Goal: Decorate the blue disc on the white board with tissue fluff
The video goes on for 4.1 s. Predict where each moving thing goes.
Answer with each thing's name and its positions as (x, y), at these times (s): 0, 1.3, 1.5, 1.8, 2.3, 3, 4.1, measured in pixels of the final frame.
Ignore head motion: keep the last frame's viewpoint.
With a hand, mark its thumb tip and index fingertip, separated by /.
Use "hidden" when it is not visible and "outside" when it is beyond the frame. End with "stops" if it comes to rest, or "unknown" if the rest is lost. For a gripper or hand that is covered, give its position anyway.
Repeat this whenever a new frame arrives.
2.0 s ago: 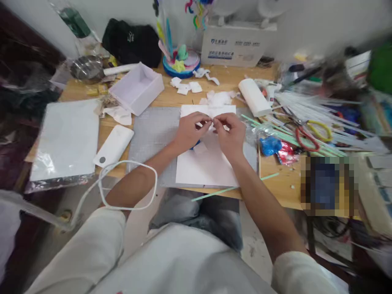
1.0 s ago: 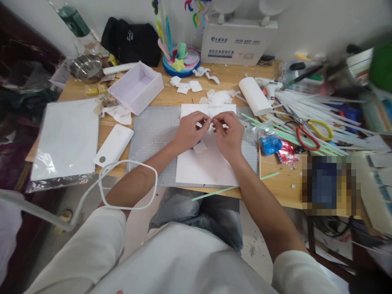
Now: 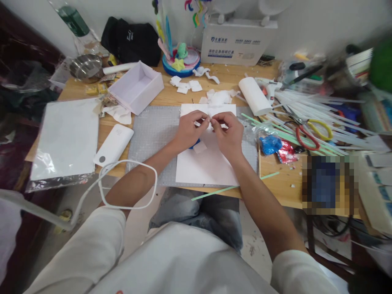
right hand: (212, 119)/(211, 121) (217, 119)/(217, 122) (211, 119)/(216, 115) (213, 118)/(210, 118) (212, 118)/(210, 119) (228, 114)/(224, 119) (213, 114)/(211, 118)

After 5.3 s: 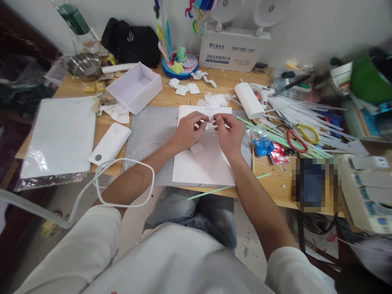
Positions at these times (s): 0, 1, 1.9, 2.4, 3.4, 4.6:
left hand: (204, 123)/(209, 123) (205, 119)/(208, 120) (206, 121)/(204, 113) (203, 122)/(206, 113) (206, 126)/(215, 113) (207, 123)/(212, 112)
right hand: (216, 115)/(212, 118) (222, 100)/(221, 103) (207, 119)/(209, 113) (211, 120)/(212, 123) (209, 122)/(208, 122) (209, 123)/(208, 125)

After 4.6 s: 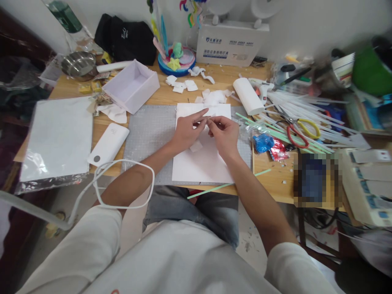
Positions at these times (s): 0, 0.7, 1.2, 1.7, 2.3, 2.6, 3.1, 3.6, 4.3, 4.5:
small white tissue piece: (208, 118) (205, 121) (208, 121) (204, 121) (209, 115) (212, 96) hidden hidden hidden hidden
small white tissue square: (196, 146) (196, 146) (196, 146) (196, 146) (196, 146) (196, 146) (196, 146) (196, 148) (206, 122) (207, 114)
left hand: (206, 121)/(210, 110) (200, 116)/(203, 114) (206, 121)/(210, 119) (201, 113)/(202, 110) (206, 118)/(205, 106) (186, 100)/(189, 95) (183, 103)/(190, 99) (186, 103)/(192, 101) (192, 109)/(198, 106) (200, 111)/(205, 113)
right hand: (207, 120)/(207, 123) (208, 122)/(212, 125) (206, 116)/(207, 124) (206, 117)/(208, 124) (211, 115)/(213, 117) (214, 95)/(215, 96) (207, 117)/(205, 115) (202, 151)/(198, 151) (205, 126)/(211, 123) (208, 116)/(215, 115)

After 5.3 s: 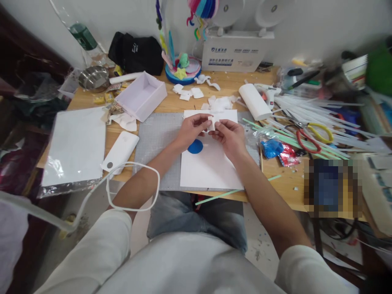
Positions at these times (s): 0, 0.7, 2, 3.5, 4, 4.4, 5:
left hand: (212, 122)/(212, 120) (209, 117)/(205, 119) (217, 124)/(217, 126) (214, 123)/(216, 126) (215, 118)/(209, 126) (212, 121)/(209, 122) (215, 126)/(220, 125)
right hand: (213, 123)/(218, 123) (216, 122)/(220, 121) (217, 127)/(215, 127) (216, 127)/(220, 126) (218, 125)/(217, 127) (221, 124)/(222, 126) (216, 125)/(215, 126)

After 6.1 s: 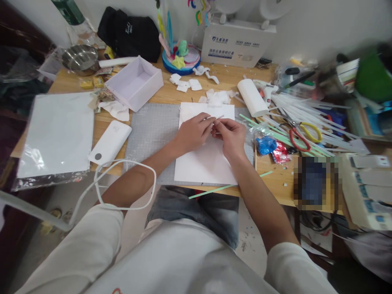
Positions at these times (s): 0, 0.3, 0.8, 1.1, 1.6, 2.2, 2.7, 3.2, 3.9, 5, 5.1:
left hand: (210, 126)/(216, 121) (212, 123)/(217, 125) (208, 119)/(211, 125) (207, 119)/(206, 126) (213, 120)/(209, 129) (216, 120)/(209, 127) (212, 121)/(209, 128) (211, 118)/(207, 125) (210, 117)/(208, 123) (210, 120)/(216, 119) (209, 120)/(216, 118)
right hand: (213, 120)/(214, 123) (213, 120)/(213, 123) (214, 124)/(217, 126) (219, 120)/(221, 125) (213, 119)/(210, 120) (218, 121)/(212, 123) (221, 115)/(220, 124) (229, 103)/(227, 113) (234, 93)/(233, 91) (212, 120)/(213, 120) (211, 121)/(212, 120)

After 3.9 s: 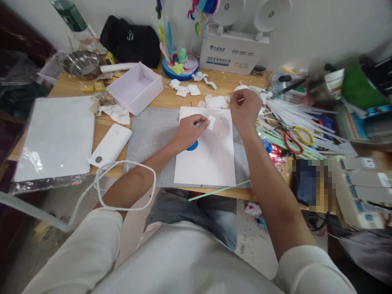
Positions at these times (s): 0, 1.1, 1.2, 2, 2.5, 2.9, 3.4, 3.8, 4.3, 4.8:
left hand: (209, 121)/(207, 127) (209, 123)/(214, 122) (208, 123)/(215, 122) (209, 123)/(212, 122) (209, 124)/(212, 123) (210, 125)/(211, 127) (210, 125)/(213, 127) (210, 126)/(213, 127) (210, 127)/(212, 130) (208, 127)/(210, 128)
right hand: (231, 98)/(230, 97) (211, 124)/(212, 123) (210, 125)/(211, 124) (209, 126)/(210, 126) stops

